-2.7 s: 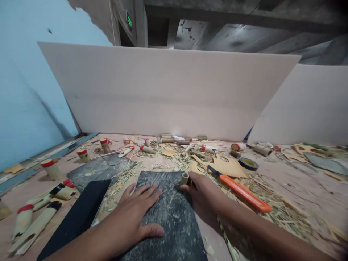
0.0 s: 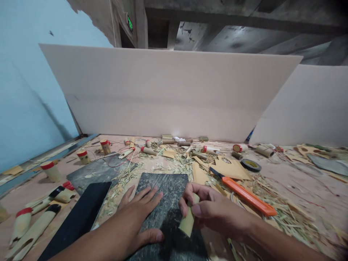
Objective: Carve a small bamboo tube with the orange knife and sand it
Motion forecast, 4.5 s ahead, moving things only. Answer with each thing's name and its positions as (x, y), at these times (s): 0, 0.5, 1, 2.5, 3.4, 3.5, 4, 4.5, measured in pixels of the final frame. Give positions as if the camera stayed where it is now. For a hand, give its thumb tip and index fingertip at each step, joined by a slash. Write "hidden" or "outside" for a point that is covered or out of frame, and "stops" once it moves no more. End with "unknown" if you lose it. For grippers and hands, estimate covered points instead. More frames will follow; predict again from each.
small green bamboo tube: (189, 216) (191, 219) (188, 190) (188, 186) (192, 180) (193, 180) (180, 215) (194, 183)
right hand: (193, 214)/(193, 203) (194, 210)/(196, 203) (189, 192)/(186, 189) (183, 204)/(188, 204) (187, 189)/(193, 190) (186, 189)/(193, 191) (180, 222)/(183, 220) (189, 185)/(192, 190)

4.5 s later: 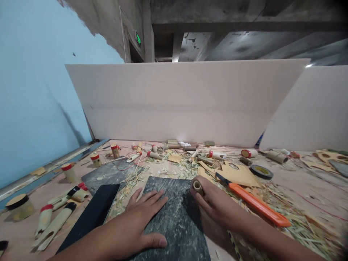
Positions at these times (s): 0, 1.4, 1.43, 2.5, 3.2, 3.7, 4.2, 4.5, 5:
small green bamboo tube: (198, 187) (184, 212) (181, 223) (186, 207) (191, 190) (184, 200) (185, 203) (193, 186) (190, 196)
right hand: (193, 189)/(196, 195) (181, 217)/(186, 218) (181, 218)/(186, 219) (184, 214)/(189, 213) (184, 204)/(191, 205) (180, 205)/(188, 206) (181, 209)/(188, 209) (187, 198)/(196, 199) (188, 184)/(195, 210)

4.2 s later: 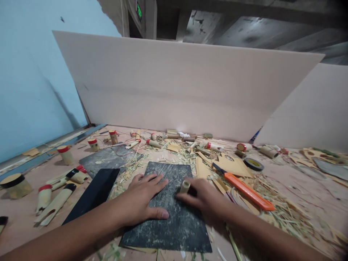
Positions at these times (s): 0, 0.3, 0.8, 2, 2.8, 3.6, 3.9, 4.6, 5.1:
small green bamboo tube: (184, 188) (193, 174) (191, 183) (183, 198) (195, 185) (189, 197) (191, 200) (195, 190) (197, 183)
right hand: (181, 194)/(187, 194) (186, 184)/(195, 185) (191, 172)/(195, 195) (186, 203)/(189, 202) (189, 184)/(197, 187) (187, 193)/(193, 196) (191, 199)/(194, 196) unknown

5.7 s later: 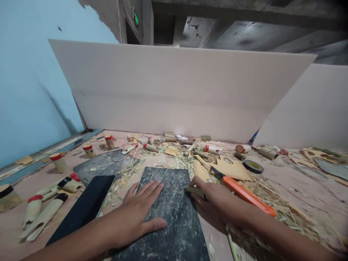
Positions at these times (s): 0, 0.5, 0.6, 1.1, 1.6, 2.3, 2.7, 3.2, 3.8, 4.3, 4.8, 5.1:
small green bamboo tube: (196, 191) (195, 189) (196, 190) (191, 190) (187, 198) (193, 192) (194, 191) (193, 193) (195, 188) (188, 217) (191, 195) (183, 219)
right hand: (193, 204)/(189, 198) (195, 195)/(190, 189) (194, 197)/(190, 191) (192, 191)/(186, 188) (190, 203)/(183, 200) (191, 194)/(187, 195) (191, 190)/(194, 200) (191, 200)/(183, 199) (193, 188)/(197, 190) (189, 209)/(195, 211) (193, 207)/(193, 206) (191, 229)/(178, 215)

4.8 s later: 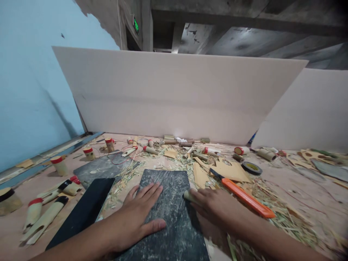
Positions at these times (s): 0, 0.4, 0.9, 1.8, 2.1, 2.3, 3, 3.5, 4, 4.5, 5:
small green bamboo tube: (190, 197) (183, 221) (180, 224) (194, 185) (188, 211) (186, 213) (186, 207) (185, 207) (182, 204) (184, 199) (176, 219)
left hand: (167, 224)/(164, 189) (165, 223)/(164, 189) (166, 222)/(164, 189) (168, 218)/(166, 185) (176, 211)/(173, 206) (175, 213)/(173, 214) (175, 208)/(172, 211) (175, 210)/(169, 211) (166, 200)/(167, 195) unknown
right hand: (192, 209)/(192, 208) (190, 230)/(178, 217) (189, 223)/(178, 207) (196, 183)/(196, 197) (187, 199)/(187, 222) (185, 202)/(190, 224) (183, 215)/(179, 207) (183, 216)/(179, 208) (183, 200)/(182, 217) (182, 206)/(183, 214) (178, 208)/(186, 224)

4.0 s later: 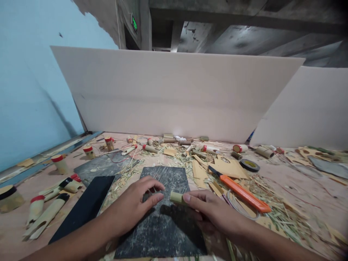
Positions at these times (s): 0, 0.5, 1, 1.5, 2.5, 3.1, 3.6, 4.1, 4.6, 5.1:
small green bamboo tube: (181, 199) (183, 195) (174, 213) (174, 236) hidden (185, 208) (182, 204) (181, 206) (181, 215) (190, 187)
right hand: (181, 195)/(180, 211) (181, 201)/(182, 209) (176, 202)/(185, 218) (177, 220)/(184, 235) unknown

